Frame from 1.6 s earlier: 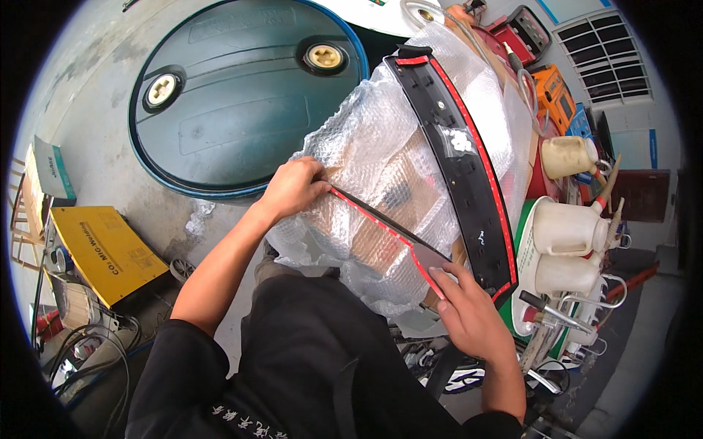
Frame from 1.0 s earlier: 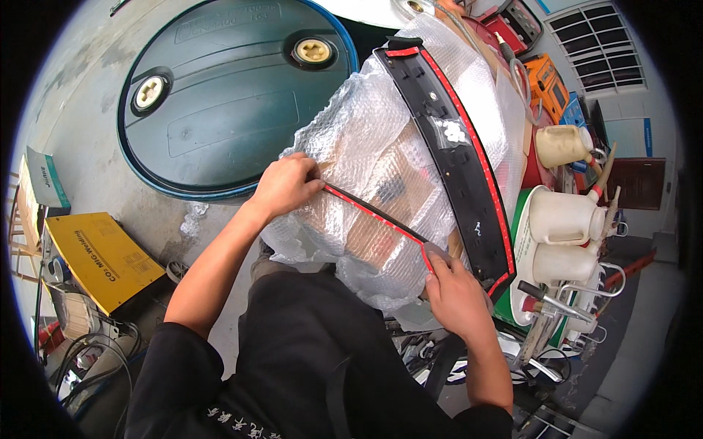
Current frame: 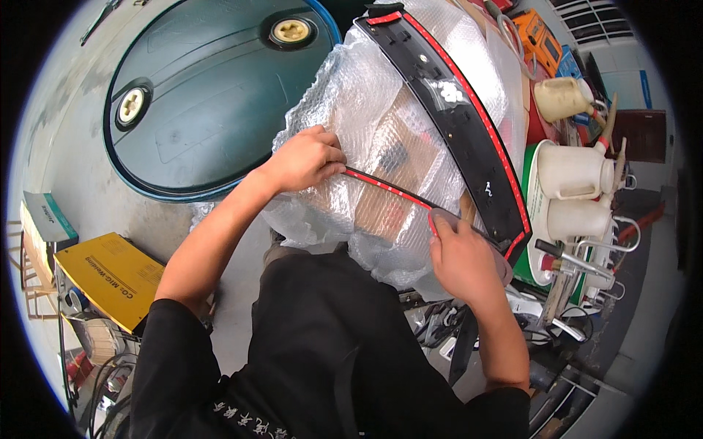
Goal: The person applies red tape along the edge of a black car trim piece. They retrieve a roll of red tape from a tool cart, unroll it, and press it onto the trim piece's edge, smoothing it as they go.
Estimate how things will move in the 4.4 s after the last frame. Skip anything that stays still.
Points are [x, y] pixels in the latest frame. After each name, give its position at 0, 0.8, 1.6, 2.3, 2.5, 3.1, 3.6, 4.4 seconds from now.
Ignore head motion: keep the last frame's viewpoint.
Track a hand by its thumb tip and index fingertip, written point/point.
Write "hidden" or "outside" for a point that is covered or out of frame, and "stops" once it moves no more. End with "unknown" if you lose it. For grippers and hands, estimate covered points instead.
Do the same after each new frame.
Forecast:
roll of red tape: [461, 228] [465, 232] [466, 233] [465, 233] [465, 233] [467, 234] [468, 234] [471, 242]

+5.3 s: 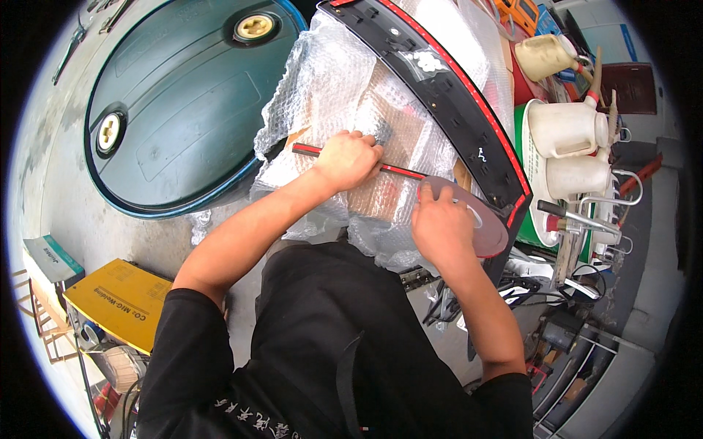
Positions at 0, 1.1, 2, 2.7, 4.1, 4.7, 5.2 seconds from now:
roll of red tape: [468, 215] [464, 211] [465, 207] [439, 205] [523, 204] stops
narrow black car trim strip: [406, 172] [409, 173] [401, 178] [359, 180] [367, 184] stops
left hand: [374, 166]/[368, 159] [397, 168]/[395, 165] [409, 177]/[399, 175] [374, 182]/[370, 179] [371, 184]/[368, 178] [375, 187]/[371, 181] [383, 187]/[378, 183]
right hand: [423, 210]/[431, 190] [419, 205]/[428, 187] [418, 206]/[428, 188] [448, 242]/[442, 196] [506, 218]/[511, 207] [500, 219]/[506, 207] [496, 216]/[505, 209]

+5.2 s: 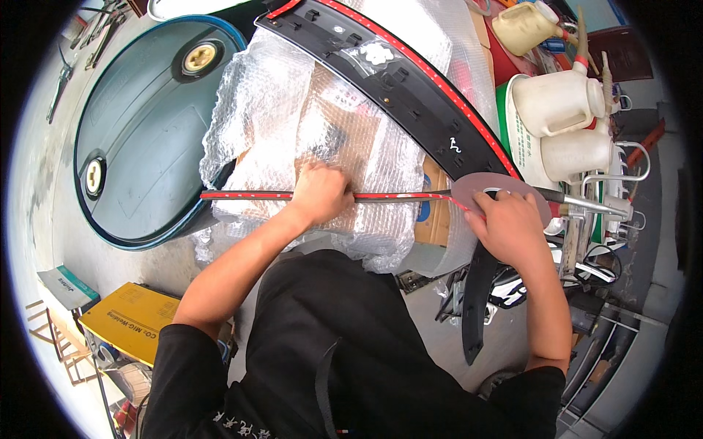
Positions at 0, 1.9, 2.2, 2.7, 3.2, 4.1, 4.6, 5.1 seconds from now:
roll of red tape: [499, 199] [502, 204] [503, 207] [505, 215] [505, 218] [526, 243] stops
left hand: [348, 196]/[343, 191] [390, 198]/[384, 196] [388, 203]/[381, 200] [383, 201]/[380, 198] [383, 205]/[380, 201] [367, 193]/[368, 187] [376, 198]/[373, 189] [380, 195]/[375, 188]
right hand: [471, 216]/[484, 206] [471, 223]/[486, 215] [472, 226]/[484, 214] [473, 233]/[485, 219] [471, 236]/[486, 214] [503, 261]/[512, 241] [501, 252]/[512, 237] [500, 247]/[511, 233]

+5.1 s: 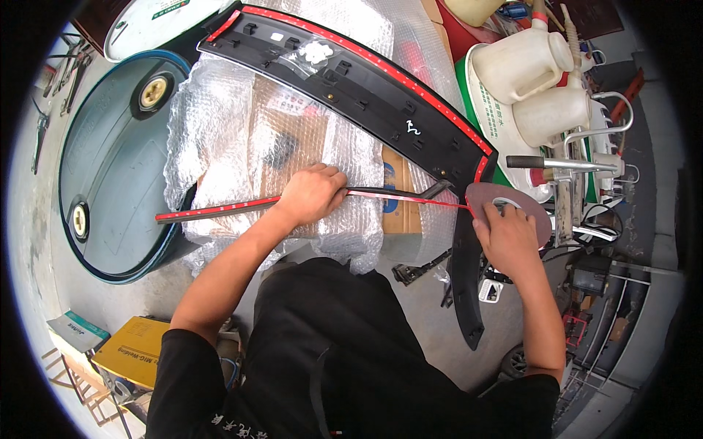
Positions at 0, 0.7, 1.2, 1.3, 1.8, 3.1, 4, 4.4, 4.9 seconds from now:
roll of red tape: [507, 212] [511, 210] [515, 211] [511, 215] [507, 215] [507, 216] [505, 219] [504, 221] [505, 228]
left hand: [343, 193]/[337, 187] [350, 197]/[347, 186] [351, 196]/[345, 187] [351, 196]/[344, 188] [352, 196]/[345, 189] [354, 186]/[354, 183] [363, 186]/[359, 182] [367, 186]/[366, 182] [374, 187]/[370, 182]
right hand: [479, 225]/[489, 209] [484, 231]/[495, 205] [485, 222]/[498, 205] [481, 222]/[495, 210] [476, 221]/[490, 214] [473, 224]/[488, 217] [471, 227]/[485, 221] [468, 230]/[483, 223] [468, 235]/[484, 225]

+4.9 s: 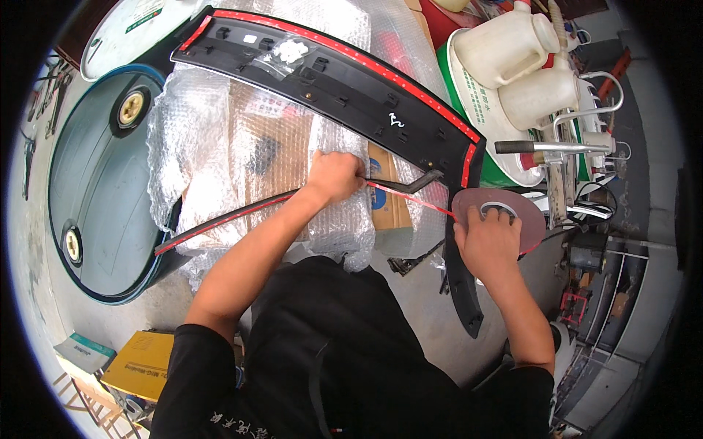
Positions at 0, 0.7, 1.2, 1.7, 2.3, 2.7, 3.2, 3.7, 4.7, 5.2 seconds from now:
roll of red tape: [498, 216] [489, 209] [469, 214] [467, 214] [486, 192] [480, 194] [481, 199] [480, 205] [482, 213] [481, 222]
narrow black car trim strip: [288, 195] [277, 195] [273, 199] [274, 198] [282, 224] [288, 248] [303, 264] [304, 265] [306, 278] [276, 279]
left hand: [361, 184]/[357, 178] [345, 183]/[341, 179] [340, 187]/[340, 182] [347, 187]/[343, 181] [327, 220]/[327, 217] [318, 253]/[317, 253] [329, 269]/[326, 266] [328, 273]/[327, 272] [334, 283]/[332, 280] [338, 293]/[336, 286]
right hand: [460, 226]/[476, 214] [449, 226]/[465, 210] [427, 239]/[442, 213] [425, 237]/[444, 217] [448, 232]/[460, 198] [446, 244]/[455, 211] [449, 250]/[458, 222] [447, 250]/[457, 226] [448, 257]/[459, 234] [447, 267]/[458, 242]

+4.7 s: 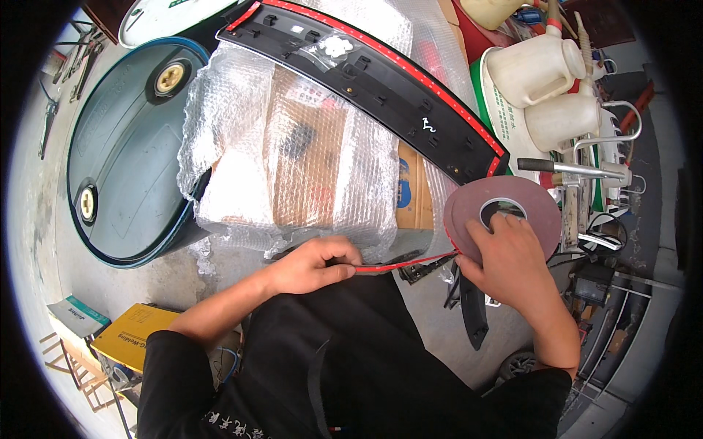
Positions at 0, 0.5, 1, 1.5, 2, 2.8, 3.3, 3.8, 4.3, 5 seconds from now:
roll of red tape: [502, 218] [501, 227] [495, 236] [493, 238] [489, 240] [483, 243] [477, 252] [478, 256] [481, 253] [484, 246]
narrow black car trim strip: [326, 263] [297, 260] [296, 267] [295, 265] [299, 263] [302, 260] [304, 257] [310, 257] [311, 254] [314, 252]
left hand: [353, 272]/[351, 269] [357, 281]/[356, 274] [353, 293]/[361, 287] [350, 292]/[358, 286] [359, 298]/[361, 289] [361, 299]/[363, 292] [360, 305]/[362, 299] [371, 300]/[367, 290] [376, 299]/[372, 288] [379, 305]/[375, 296]
right hand: [466, 258]/[478, 237] [465, 267]/[478, 244] [458, 277]/[474, 259] [455, 279]/[471, 260] [455, 281]/[466, 257] [446, 282]/[463, 266] [440, 297]/[455, 277] [439, 303]/[455, 282] [442, 301]/[458, 279] [442, 300]/[462, 279]

